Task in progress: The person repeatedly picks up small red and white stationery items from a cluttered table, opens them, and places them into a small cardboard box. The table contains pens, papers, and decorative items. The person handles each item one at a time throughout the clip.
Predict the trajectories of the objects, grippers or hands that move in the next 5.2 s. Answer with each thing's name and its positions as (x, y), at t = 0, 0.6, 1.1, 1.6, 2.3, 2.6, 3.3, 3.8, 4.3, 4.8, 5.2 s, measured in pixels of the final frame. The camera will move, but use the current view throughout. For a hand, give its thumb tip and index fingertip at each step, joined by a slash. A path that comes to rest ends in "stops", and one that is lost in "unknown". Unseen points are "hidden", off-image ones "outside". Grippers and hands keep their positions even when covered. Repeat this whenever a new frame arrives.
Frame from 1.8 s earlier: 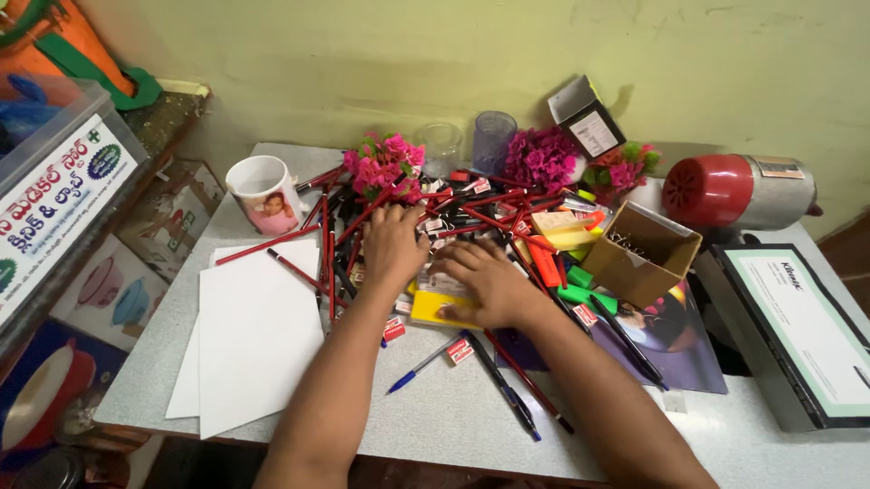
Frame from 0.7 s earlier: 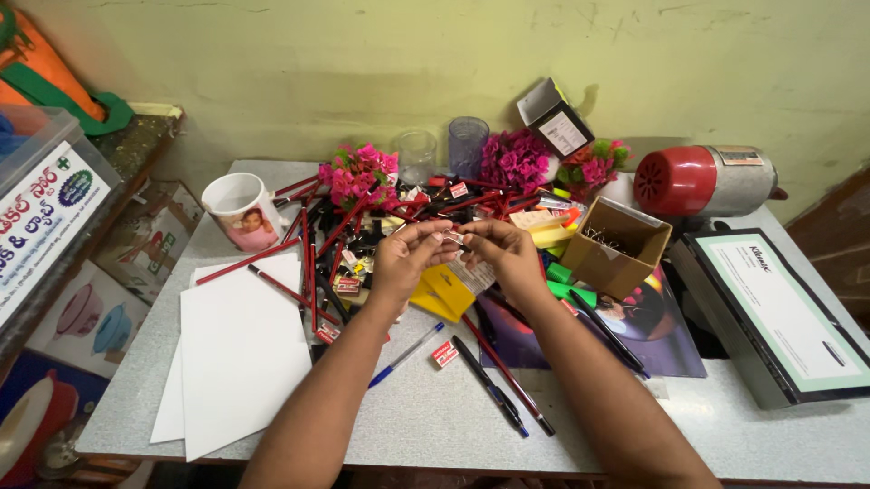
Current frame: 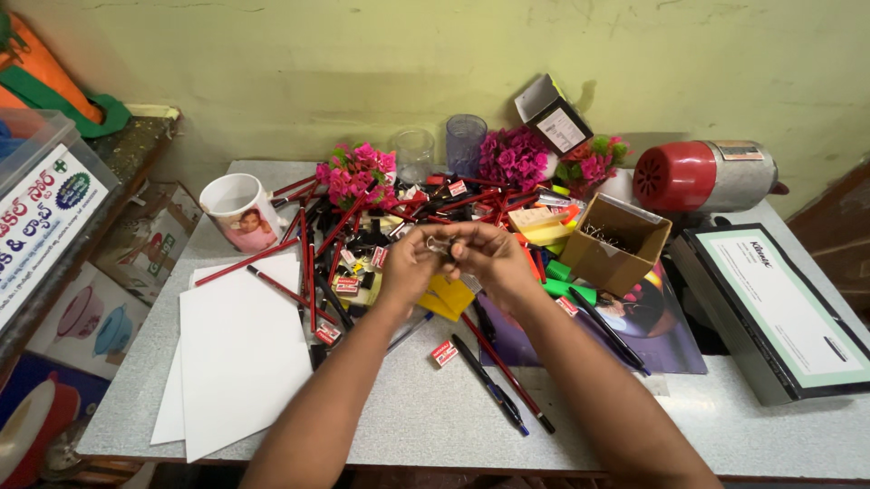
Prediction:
yellow sticky notes packet: (449, 293) (449, 293) (449, 293) (449, 293) (449, 279) (455, 265) (525, 215) stops
left hand: (446, 251)/(447, 232) (447, 238)/(450, 217) (441, 235)/(447, 229) (428, 254)/(422, 231) (452, 296)/(425, 235) (453, 261)/(440, 224) (391, 247)/(410, 237) (418, 280)/(428, 262) (442, 302)/(441, 278) (420, 276)/(446, 261) (415, 279)/(444, 275)
right hand: (456, 249)/(447, 238) (465, 238)/(459, 235) (458, 243)/(449, 233) (624, 224)/(629, 221) (468, 285)/(465, 250) (469, 267)/(476, 231) (486, 239)/(488, 225) (458, 289)/(451, 274) (460, 287)/(455, 272) (469, 281)/(457, 269) (471, 275)/(458, 260)

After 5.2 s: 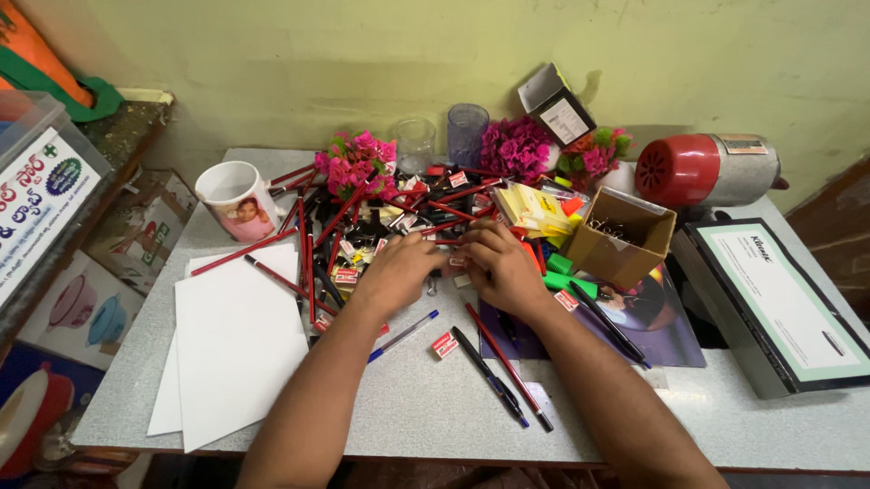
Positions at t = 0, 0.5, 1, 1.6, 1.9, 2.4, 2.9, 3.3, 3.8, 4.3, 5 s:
black binder clip: hidden (455, 238) (461, 237) (458, 238) (464, 234) (466, 241) (487, 232) hidden hidden hidden hidden
black binder clip: hidden hidden hidden hidden hidden hidden hidden hidden (418, 262) (460, 249) (462, 235)
left hand: (413, 270)/(442, 266) (457, 243)/(459, 233) (441, 234)/(454, 226) (457, 253)/(462, 251) (458, 244)/(454, 224) (467, 258)/(472, 219) (480, 252)/(472, 217) (441, 228)/(441, 206) (425, 274)/(421, 256) (459, 255)/(456, 246) (456, 244)/(447, 212)
right hand: (470, 267)/(458, 251) (464, 255)/(468, 225) (468, 254)/(472, 225) (465, 250)/(465, 228) (481, 235)/(473, 223) (478, 243)/(469, 234) (497, 232)/(500, 206) (620, 207)/(633, 198) (499, 235)/(497, 224) (466, 251)/(461, 237) (482, 239)/(476, 234)

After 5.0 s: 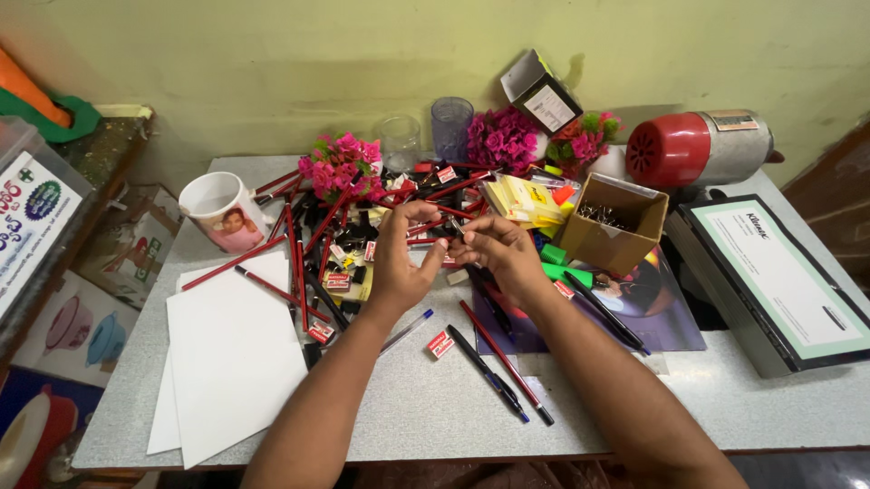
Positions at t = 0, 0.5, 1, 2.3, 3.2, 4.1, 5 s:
left hand: (443, 241)/(430, 210) (443, 241)/(430, 209) (444, 245)/(432, 210) (470, 258)/(458, 219) (392, 232)/(403, 209) (336, 254)/(349, 231) (357, 234)/(357, 205)
right hand: (469, 234)/(464, 229) (467, 237)/(464, 239) (468, 238)/(465, 239) (468, 242)/(465, 218) (577, 195)/(578, 183) (447, 285)/(438, 262) (448, 287)/(439, 263)

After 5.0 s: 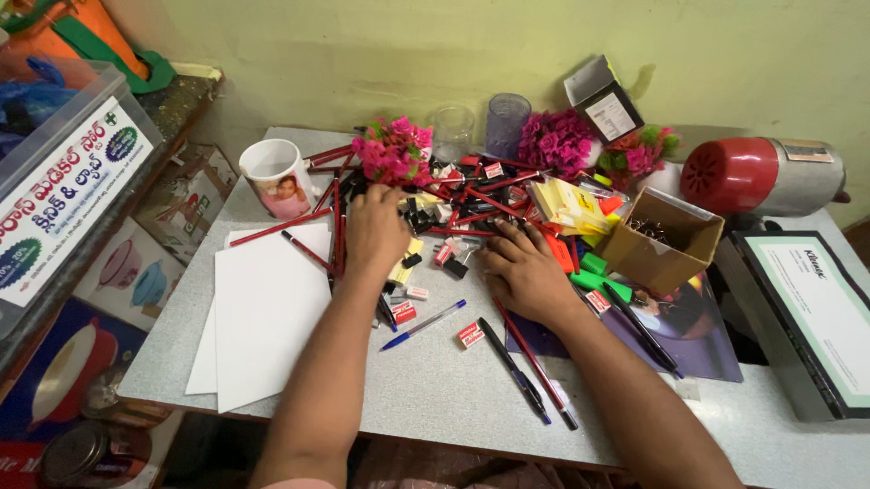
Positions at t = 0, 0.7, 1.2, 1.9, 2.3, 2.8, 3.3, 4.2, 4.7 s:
black binder clip: hidden (446, 236) (488, 234) (499, 237) (501, 241) (503, 240) (502, 242) (500, 239) (505, 235)
left hand: (403, 215)/(407, 187) (452, 251)/(447, 226) (483, 245)/(483, 226) (485, 232)/(495, 222) (488, 237)/(493, 227) (489, 236)/(497, 227) (489, 240)/(498, 228) (493, 238)/(492, 230) (503, 237)/(493, 219)
right hand: (486, 279)/(480, 254) (488, 278)/(481, 255) (499, 251)/(508, 227) (516, 239)/(514, 224) (516, 242)/(512, 228) (520, 238)/(513, 228) (520, 236)/(513, 227) (515, 239)/(510, 228) (511, 240)/(509, 223)

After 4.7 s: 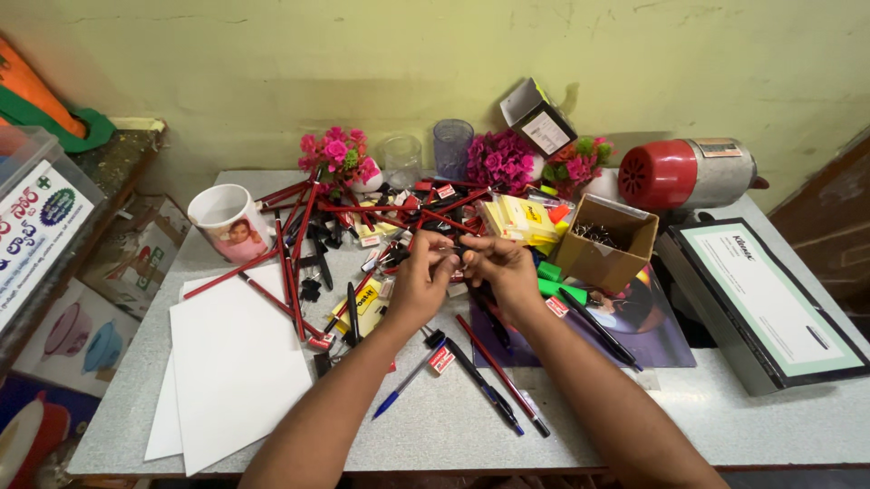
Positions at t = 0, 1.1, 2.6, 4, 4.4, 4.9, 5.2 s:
left hand: (455, 255)/(444, 239) (435, 242)/(434, 222) (444, 255)/(436, 239) (454, 260)/(444, 243) (462, 263)/(475, 240) (440, 256)/(444, 239) (432, 261)/(443, 248)
right hand: (465, 257)/(462, 240) (609, 210)/(612, 213) (477, 247)/(471, 236) (462, 266)/(459, 221) (470, 260)/(488, 204) (614, 209)/(610, 202) (583, 207)/(579, 198)

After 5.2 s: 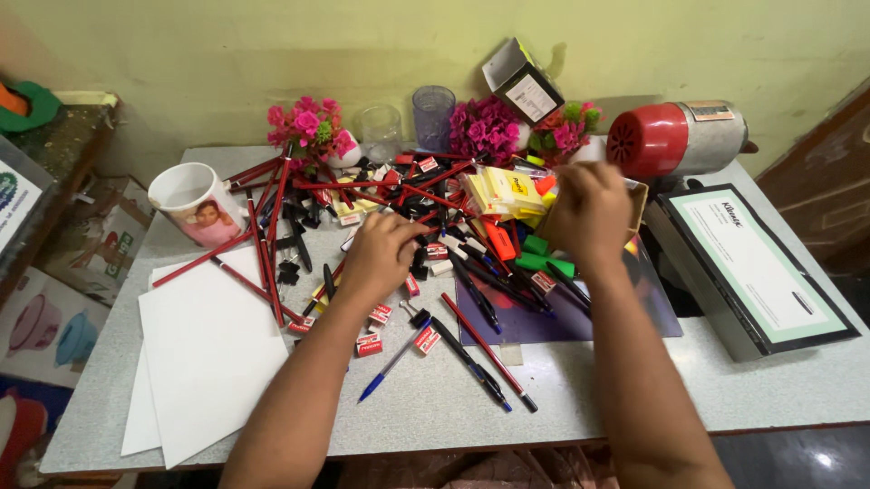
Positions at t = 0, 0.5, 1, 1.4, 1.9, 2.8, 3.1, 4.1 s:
black binder clip: hidden hidden (436, 241) (441, 232) (443, 235) (432, 240) (450, 226) hidden
left hand: (413, 243)/(423, 229) (419, 246)/(417, 240) (430, 240)/(419, 214) (425, 239)/(419, 206) (428, 238)/(420, 203) (447, 248)/(431, 222) (441, 240)/(430, 229) (409, 238)/(416, 227)
right hand: (566, 181)/(562, 171) (453, 246)/(448, 239) (440, 246)/(433, 224) (452, 236)/(443, 220) (453, 236)/(445, 221) (442, 240)/(433, 235) (474, 215)/(459, 212) (579, 188)/(581, 174)

